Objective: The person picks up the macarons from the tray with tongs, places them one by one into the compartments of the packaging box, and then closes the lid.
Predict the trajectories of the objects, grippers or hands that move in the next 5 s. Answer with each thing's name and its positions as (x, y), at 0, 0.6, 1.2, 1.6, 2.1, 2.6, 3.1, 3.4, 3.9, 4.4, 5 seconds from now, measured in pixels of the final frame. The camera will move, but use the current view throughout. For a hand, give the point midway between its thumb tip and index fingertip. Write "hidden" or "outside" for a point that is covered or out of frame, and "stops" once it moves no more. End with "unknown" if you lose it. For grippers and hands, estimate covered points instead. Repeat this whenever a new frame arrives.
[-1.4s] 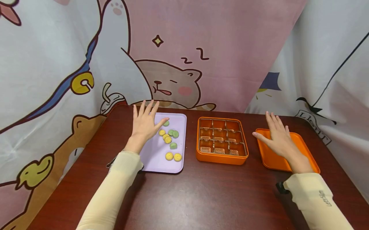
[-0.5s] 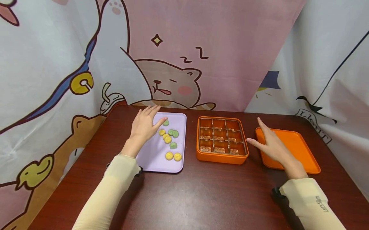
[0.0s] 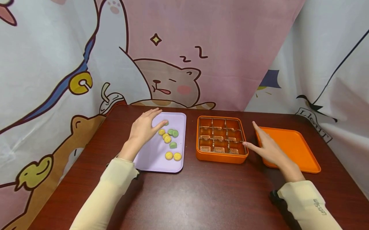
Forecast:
metal tongs: hidden hidden (142, 132) (142, 132) (139, 136) (138, 137) (139, 140) (141, 143) (143, 147) (145, 152) (147, 154)
left hand: (168, 116) (164, 121) (153, 128) (147, 132) (142, 138) (139, 140) (141, 141) (144, 144) (148, 148) (152, 154) (152, 157)
right hand: (254, 132) (249, 136) (246, 141) unknown

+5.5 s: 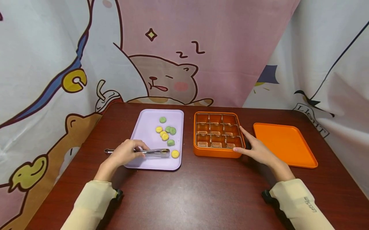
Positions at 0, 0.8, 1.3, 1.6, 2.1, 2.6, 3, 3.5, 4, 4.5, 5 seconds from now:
metal tongs: (144, 152) (151, 143) (165, 136) (175, 136) (181, 134) (158, 145) (152, 149) (152, 152) (155, 142) (174, 128) (183, 127)
yellow macaron: (166, 153) (173, 143) (188, 136) (198, 137) (202, 145) stops
yellow macaron: (175, 154) (175, 154) (175, 154) (175, 154) (175, 154) (175, 154) (175, 154) (175, 154) (176, 142) (195, 125) (202, 135)
left hand: (150, 154) (157, 145) (174, 139) (182, 138) (185, 136) (165, 147) (159, 153) (157, 156) (161, 144) (181, 129) (189, 127)

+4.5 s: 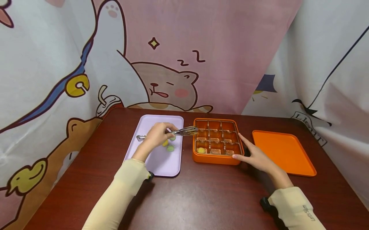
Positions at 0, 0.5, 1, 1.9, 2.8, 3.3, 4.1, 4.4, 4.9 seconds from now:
metal tongs: (174, 133) (182, 132) (158, 137) (148, 149) (162, 135) (169, 130) (181, 125) stops
yellow macaron: (194, 131) (201, 140) stops
green macaron: (170, 148) (170, 148) (170, 148) (170, 148) (182, 132) (188, 126) (198, 121) (200, 120) (201, 127)
left hand: (180, 134) (188, 133) (164, 138) (155, 150) (169, 135) (176, 131) (187, 126) (190, 125) (187, 123)

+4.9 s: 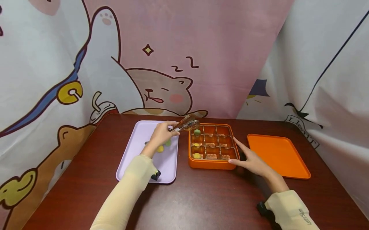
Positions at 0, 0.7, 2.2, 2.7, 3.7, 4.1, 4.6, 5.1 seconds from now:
metal tongs: (177, 128) (160, 123) (131, 143) (132, 145) (132, 144) (133, 142) (141, 139) (155, 138)
yellow macaron: (154, 140) (154, 140) (154, 140) (154, 140) (153, 139) (155, 138) (164, 133) (179, 135)
left hand: (183, 128) (166, 123) (135, 144) (136, 146) (137, 146) (138, 144) (146, 140) (159, 140)

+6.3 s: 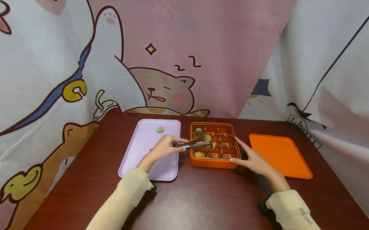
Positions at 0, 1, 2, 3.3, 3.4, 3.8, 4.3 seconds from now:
metal tongs: (188, 144) (171, 137) (143, 142) (143, 147) (145, 145) (154, 140) (169, 136)
yellow macaron: (213, 145) (213, 156) stops
yellow macaron: (162, 147) (162, 147) (162, 147) (161, 142) (163, 140) (173, 135) (188, 131)
left hand: (191, 147) (175, 139) (147, 143) (145, 149) (147, 147) (158, 141) (173, 137)

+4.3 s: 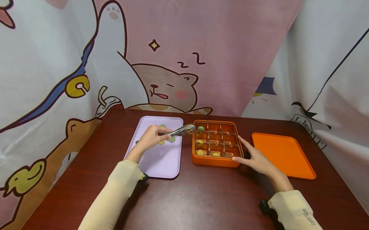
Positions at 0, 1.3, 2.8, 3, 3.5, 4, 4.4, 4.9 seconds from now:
metal tongs: (172, 134) (194, 135) (156, 130) (149, 133) (142, 142) (142, 144) (142, 142) (145, 138)
yellow macaron: (191, 129) (213, 141) stops
yellow macaron: (161, 142) (161, 142) (161, 142) (161, 142) (161, 142) (160, 140) (160, 138) (163, 133)
left hand: (176, 135) (198, 137) (160, 132) (152, 135) (145, 143) (145, 145) (145, 144) (147, 140)

